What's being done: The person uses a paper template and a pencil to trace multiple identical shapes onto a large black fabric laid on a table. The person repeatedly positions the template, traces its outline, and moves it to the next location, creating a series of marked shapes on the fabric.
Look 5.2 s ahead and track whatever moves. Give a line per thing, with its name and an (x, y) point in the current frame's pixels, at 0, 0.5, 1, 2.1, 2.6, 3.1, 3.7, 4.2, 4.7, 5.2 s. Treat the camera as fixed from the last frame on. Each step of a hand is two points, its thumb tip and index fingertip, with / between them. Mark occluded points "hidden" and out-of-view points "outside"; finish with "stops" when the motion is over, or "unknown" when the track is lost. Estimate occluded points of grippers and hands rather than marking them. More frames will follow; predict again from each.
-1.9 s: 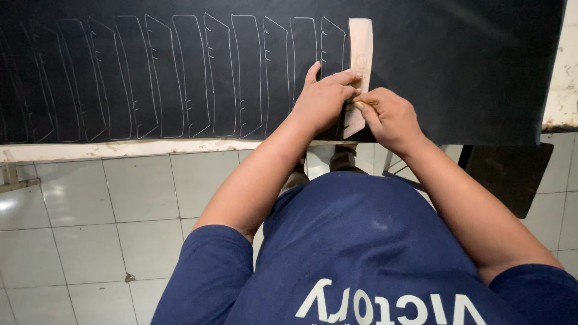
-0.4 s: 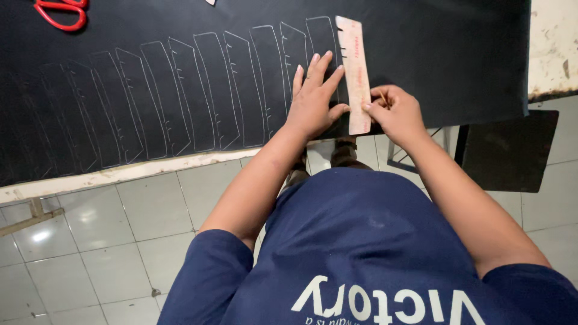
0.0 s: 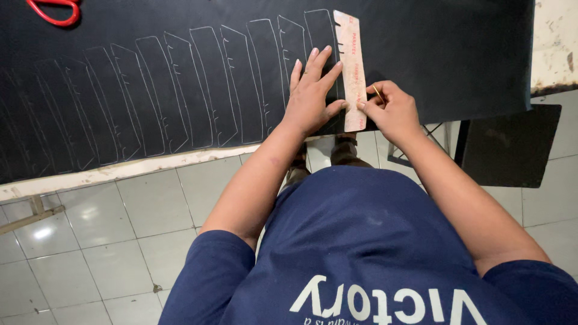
pale pink notched paper template: (352, 70) (351, 69) (348, 71) (350, 57) (351, 68) (350, 62) (350, 61) (354, 64) (356, 67) (356, 69)
thin yellow pencil: (377, 94) (375, 97) (373, 99) (341, 74) (345, 49) (346, 35) (342, 14) outside (372, 19) (376, 122)
left hand: (344, 106)/(341, 63) (342, 104)/(341, 62) (341, 104)/(339, 63) (358, 103)/(353, 85) (358, 106)/(356, 94) (357, 103)/(355, 82) (355, 104)/(353, 88) (355, 108)/(356, 94) (352, 108)/(358, 95) (350, 107)/(356, 97)
right hand: (361, 104)/(369, 93) (360, 105)/(365, 92) (357, 105)/(361, 93) (339, 78)/(341, 77) (347, 51)/(348, 50) (346, 36)/(348, 33) (342, 14)/(345, 11) outside (374, 20)/(372, 18) (379, 125)/(379, 122)

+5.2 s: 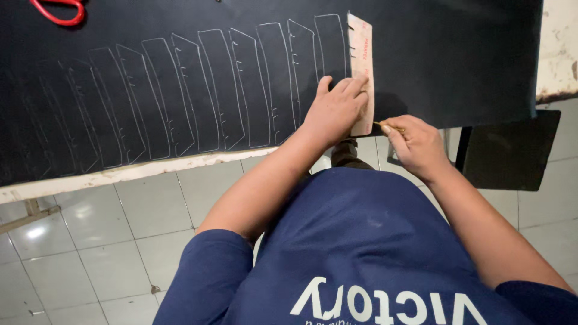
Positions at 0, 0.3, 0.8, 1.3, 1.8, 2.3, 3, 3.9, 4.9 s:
pale pink notched paper template: (363, 72) (356, 73) (351, 77) (346, 77) (344, 74) (339, 62) (343, 63) (364, 69) (360, 62)
thin yellow pencil: (383, 125) (373, 130) (350, 136) (345, 99) hidden hidden (370, 71) hidden hidden
left hand: (356, 110)/(362, 100) (347, 118)/(356, 95) (343, 109)/(353, 97) (333, 101)/(346, 94) (338, 111)/(342, 88) (341, 98)/(341, 73) (346, 103)/(341, 70) (344, 104)/(353, 77) (351, 108)/(352, 76)
right hand: (386, 128)/(385, 125) (375, 134)/(375, 132) (356, 141)/(352, 135) (348, 105)/(347, 100) (376, 99)/(372, 89) (403, 57)/(421, 30) (349, 74)/(347, 73) (375, 109)/(375, 86) (369, 102)/(369, 83)

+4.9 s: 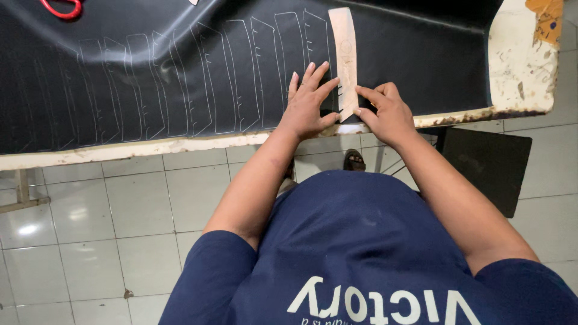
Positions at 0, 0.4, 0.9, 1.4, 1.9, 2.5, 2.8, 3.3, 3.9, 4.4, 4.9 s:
pale pink notched paper template: (347, 64) (348, 64) (347, 64) (349, 65) (345, 60) (350, 65) (355, 60) (358, 57) (354, 58) (350, 57) (350, 55)
thin yellow pencil: hidden hidden hidden hidden hidden hidden hidden outside (377, 104) (357, 120) (350, 106)
left hand: (336, 118)/(338, 80) (337, 116)/(339, 81) (337, 117)/(339, 82) (337, 118)/(343, 86) (352, 110)/(345, 82) (359, 110)/(354, 97) (361, 107)/(357, 95) (363, 106)/(358, 95) (349, 98)/(354, 92) (335, 96)/(346, 92) (336, 93)/(344, 93)
right hand: (357, 112)/(358, 90) (356, 112)/(358, 91) (357, 112)/(358, 90) (358, 115)/(361, 94) (348, 67)/(350, 66) (333, 43)/(338, 39) outside outside (374, 106)/(376, 103) (354, 119)/(353, 118) (352, 107)/(353, 105)

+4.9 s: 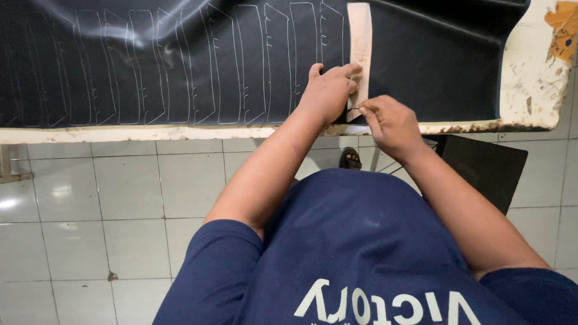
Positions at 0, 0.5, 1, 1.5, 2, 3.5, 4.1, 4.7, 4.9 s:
pale pink notched paper template: (360, 60) (360, 59) (361, 59) (360, 60) (350, 35) (367, 84) stops
thin yellow pencil: (359, 108) (363, 92) (365, 82) (384, 80) (385, 72) outside hidden hidden hidden
large black fabric sheet: (253, 61) (253, 61) (253, 61) (253, 61) (253, 61) (262, 14) (270, 33) (269, 38) (265, 45)
left hand: (345, 95)/(353, 95) (345, 88)/(353, 89) (343, 83)/(359, 78) (346, 104)/(360, 79) (346, 98)/(342, 59) (344, 104)/(343, 74) (341, 109)/(341, 80) (343, 109)/(343, 81) (344, 106)/(346, 84)
right hand: (361, 110)/(362, 108) (363, 93)/(365, 91) (364, 83)/(365, 82) (374, 81)/(371, 76) (371, 72)/(371, 65) outside outside (363, 136)/(355, 111) (366, 122)/(365, 102)

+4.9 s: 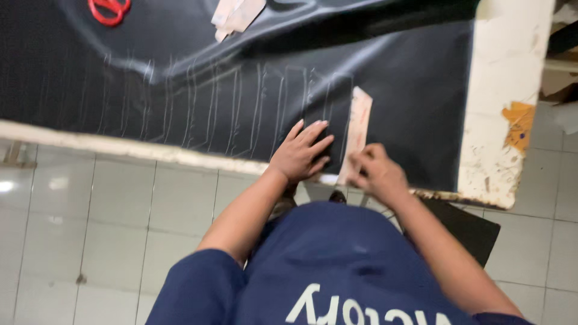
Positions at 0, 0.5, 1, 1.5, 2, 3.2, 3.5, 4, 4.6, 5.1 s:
thin yellow pencil: hidden hidden hidden (378, 154) (377, 152) (377, 141) (382, 140) (380, 144) (375, 145) (376, 147)
large black fabric sheet: (248, 79) (262, 101) (259, 103) (262, 106) (253, 103) (214, 82) (216, 83) (220, 87) (212, 89) (207, 90)
left hand: (327, 157)/(332, 133) (298, 186)/(306, 168) (326, 168)/(334, 149) (342, 160)/(349, 134) (345, 155)/(347, 128) (41, 109)/(19, 106) (48, 88)/(27, 84) (95, 85)/(74, 80) (134, 89)/(117, 81) (169, 95)/(160, 85)
right hand: (351, 178)/(353, 156) (354, 192)/(361, 156) (358, 172)/(364, 144) (360, 161)/(367, 141) (361, 156)/(370, 137) (361, 136)/(373, 134) (363, 137)/(376, 136) (367, 143)/(376, 145) (361, 143)/(371, 144) (362, 146)/(372, 146)

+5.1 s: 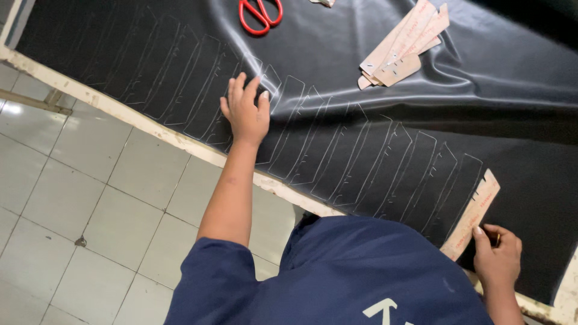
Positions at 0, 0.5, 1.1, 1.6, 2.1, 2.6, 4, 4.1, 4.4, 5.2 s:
pale pink notched paper template: (472, 215) (472, 217) (469, 219) (467, 219) (465, 218) (467, 218) (510, 244) stops
thin yellow pencil: (498, 238) (499, 240) (494, 241) (492, 240) (489, 237) (477, 233) (525, 251) (531, 257) (461, 262) (481, 194)
large black fabric sheet: (303, 99) (300, 107) (318, 107) (333, 108) (330, 109) (334, 109) (350, 147) (348, 140) (331, 113) (331, 113)
left hand: (266, 95)/(258, 78) (304, 118)/(302, 107) (353, 173)/(358, 161) (361, 181)/(368, 167) (387, 199)/(397, 184) (395, 203)/(404, 187) (428, 257)/(433, 232) (409, 251)/(413, 228) (322, 219)/(323, 199) (255, 178)/(251, 154)
right hand: (478, 230)/(488, 233) (479, 231)/(488, 233) (476, 233)/(485, 235) (475, 231)/(484, 232) (473, 230)/(482, 230) (449, 227)/(482, 227) (498, 260)/(524, 241) (511, 254)/(522, 246) (484, 249)/(453, 251) (477, 181)/(479, 182)

